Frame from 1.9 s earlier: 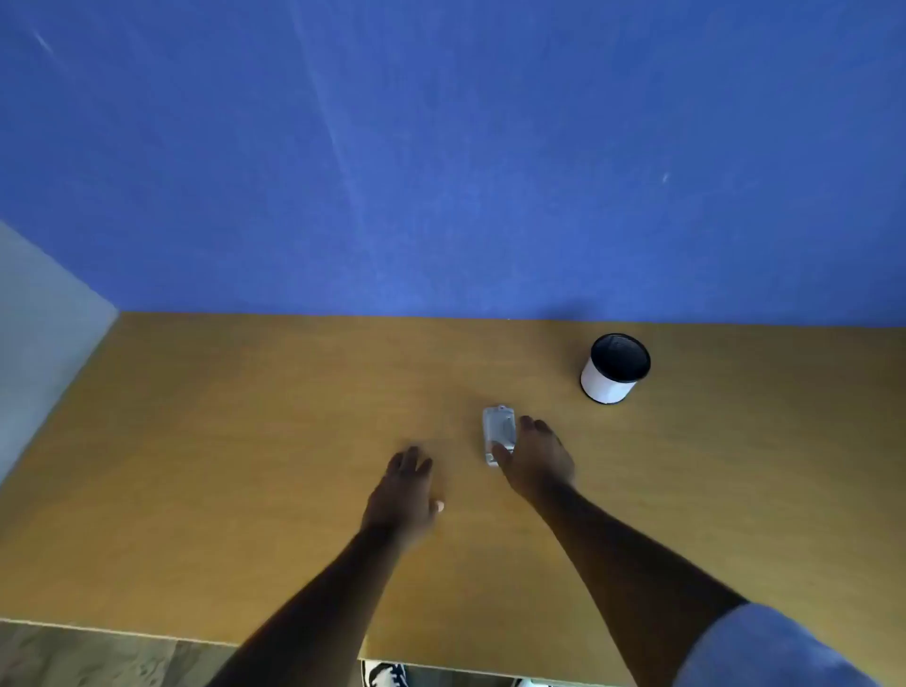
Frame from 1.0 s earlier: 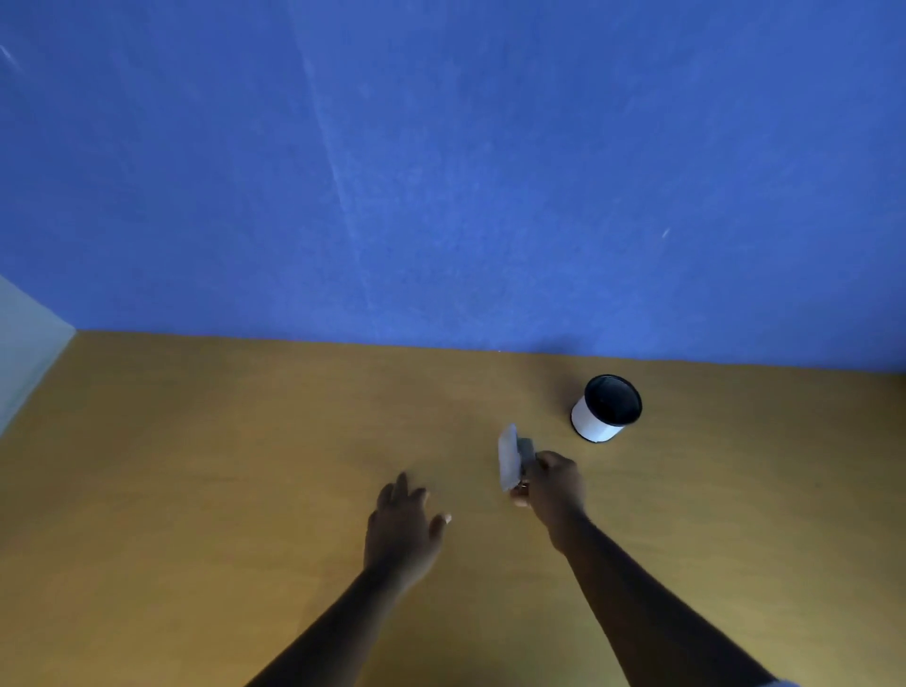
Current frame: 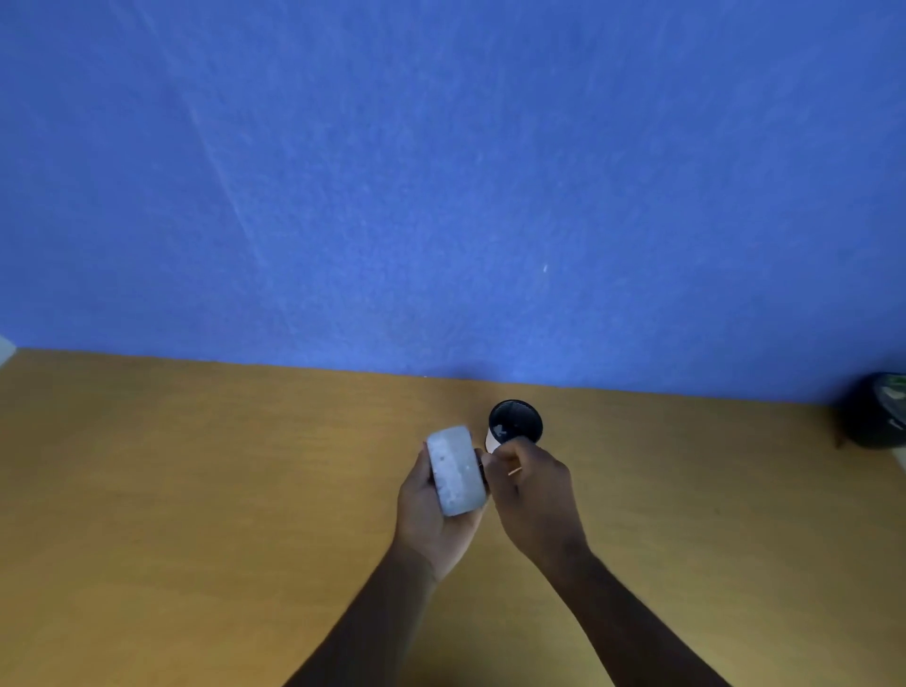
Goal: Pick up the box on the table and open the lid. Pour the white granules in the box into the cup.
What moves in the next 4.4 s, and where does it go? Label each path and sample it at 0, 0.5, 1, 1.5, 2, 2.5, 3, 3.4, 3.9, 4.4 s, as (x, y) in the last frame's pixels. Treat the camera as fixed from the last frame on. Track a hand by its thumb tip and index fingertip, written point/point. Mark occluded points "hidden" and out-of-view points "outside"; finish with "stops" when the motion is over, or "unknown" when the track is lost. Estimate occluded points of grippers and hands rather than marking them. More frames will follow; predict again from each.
grey hole punch body (box lid): (459, 467) (483, 460) (493, 463) (502, 463) (499, 450) (505, 453) (508, 450) (501, 450) (482, 439) (458, 453)
translucent plastic tray (box base): (456, 470) hidden hidden hidden hidden hidden hidden (522, 456) (517, 454) (528, 457)
left hand: (435, 439)/(474, 441) (471, 439)/(473, 411) (486, 445)/(479, 452) (492, 448)/(493, 461) (490, 432)/(494, 447) (495, 433)/(499, 450) (492, 431)/(498, 444) (489, 435)/(502, 447) (467, 431)/(497, 430) (460, 416)/(475, 435)
right hand: (491, 451)/(497, 471) (498, 422)/(461, 432) (510, 420)/(470, 433) (517, 422)/(478, 437) (516, 425)/(473, 430) (522, 433)/(483, 431) (528, 435)/(484, 432) (535, 438)/(489, 438) (541, 436)/(497, 437) (549, 438)/(507, 438)

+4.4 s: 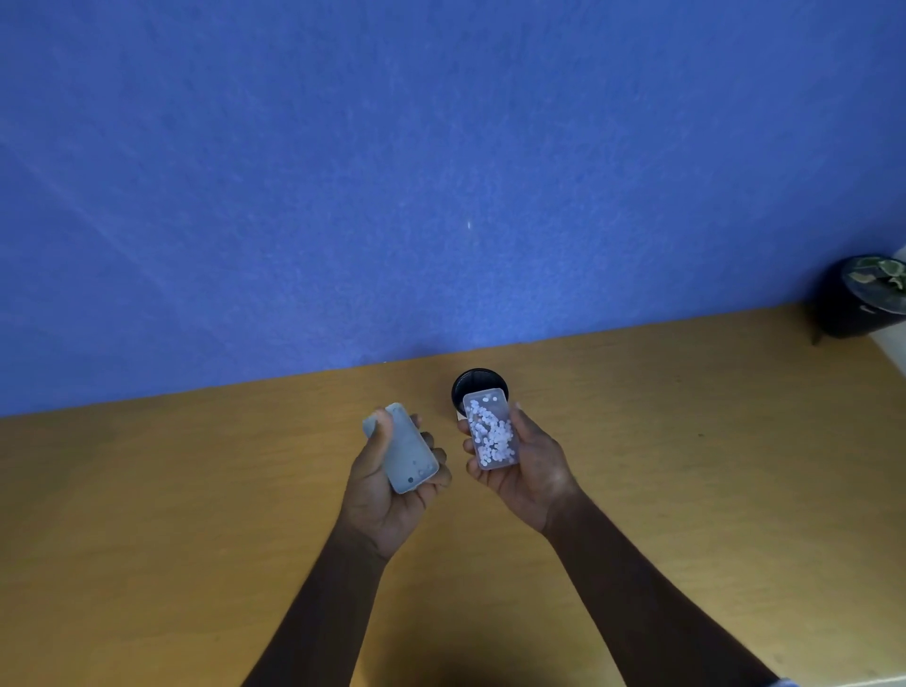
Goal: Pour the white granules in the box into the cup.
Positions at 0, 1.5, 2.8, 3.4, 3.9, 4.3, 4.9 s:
translucent plastic tray (box base): (490, 429) (493, 424) (475, 379) (469, 363) (475, 375) (474, 373) (479, 378)
left hand: (396, 409)/(425, 422) (388, 442)/(384, 432) (454, 357)/(459, 361) (450, 340)/(453, 341) (460, 355)/(467, 351) (464, 356)/(471, 349) (457, 372)/(466, 363)
right hand: (508, 405)/(465, 414) (508, 405)/(478, 414) (487, 374)/(469, 377) (505, 378)/(506, 361) (498, 391)/(480, 373) (494, 387)/(476, 369) (503, 376)/(493, 368)

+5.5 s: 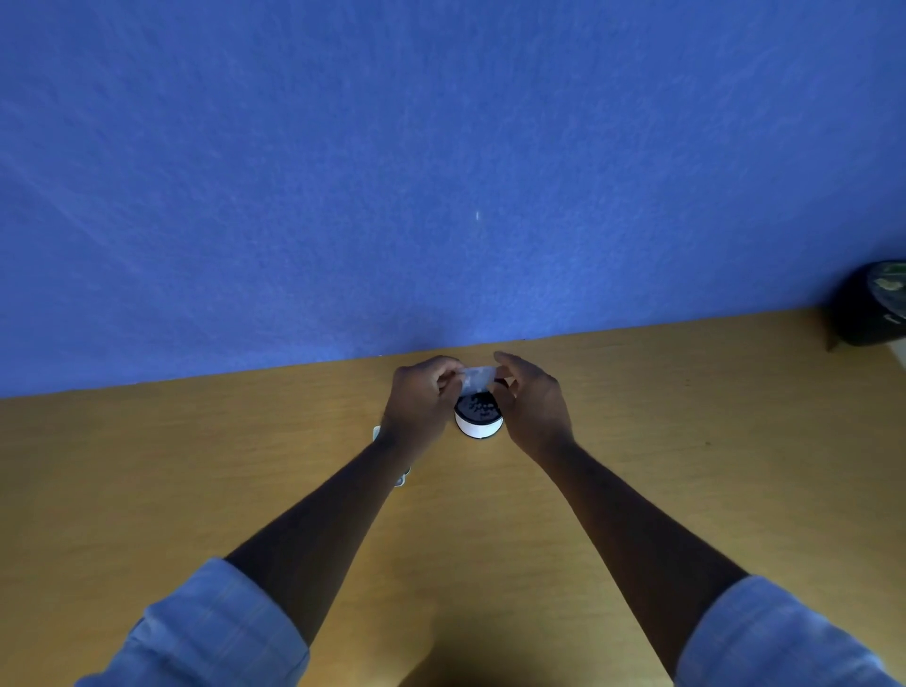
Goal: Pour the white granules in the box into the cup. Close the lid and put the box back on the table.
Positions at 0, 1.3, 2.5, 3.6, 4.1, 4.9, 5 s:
grey hole punch body (box lid): (401, 473) (401, 473) (401, 473) (387, 464) (363, 498) (414, 528) (422, 526)
translucent plastic tray (box base): (477, 380) (473, 372) (486, 400) (488, 433) (481, 444) (467, 462) (467, 464)
left hand: (457, 373)/(463, 374) (450, 364)/(454, 362) (381, 409)/(375, 400) (396, 436)/(381, 450) (361, 445)/(400, 434) (430, 451)/(438, 422) (430, 455)/(437, 419)
right hand: (501, 381)/(500, 352) (502, 390)/(493, 372) (502, 362)/(455, 385) (506, 393)/(455, 415) (501, 402)/(446, 421) (485, 423)/(429, 438) (477, 428)/(424, 442)

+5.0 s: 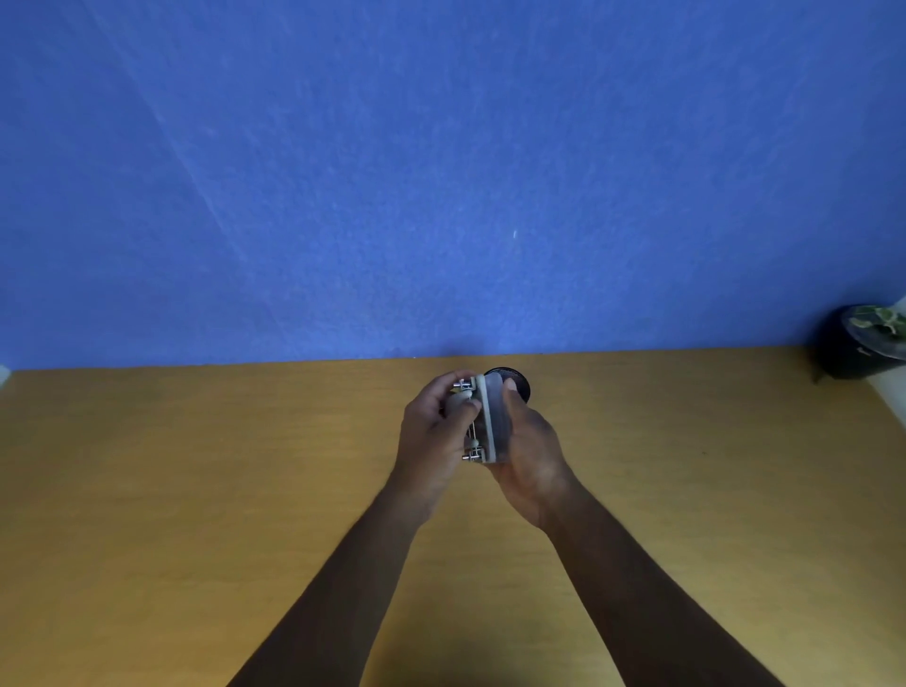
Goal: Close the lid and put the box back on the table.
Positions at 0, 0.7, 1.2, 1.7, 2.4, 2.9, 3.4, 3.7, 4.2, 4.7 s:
grey hole punch body (box lid): (476, 418) (477, 414) (480, 412) (474, 396) (469, 402) (437, 429) (381, 442) (378, 434) (384, 423) (396, 423)
left hand: (471, 401)/(479, 374) (486, 392)/(483, 362) (491, 379)/(492, 370) (436, 373)/(462, 368) (435, 377)/(451, 377) (423, 406)/(431, 403) (382, 423)/(388, 423) (373, 406)/(392, 421) (377, 415)/(395, 425) (386, 434)/(400, 438)
right hand: (509, 384)/(464, 397) (497, 381)/(455, 406) (504, 374)/(461, 394) (508, 400)/(476, 400) (462, 434)/(469, 395) (439, 430)/(460, 403) (387, 452)/(399, 449) (387, 444)/(399, 450) (386, 433)/(401, 444) (393, 430)/(416, 437)

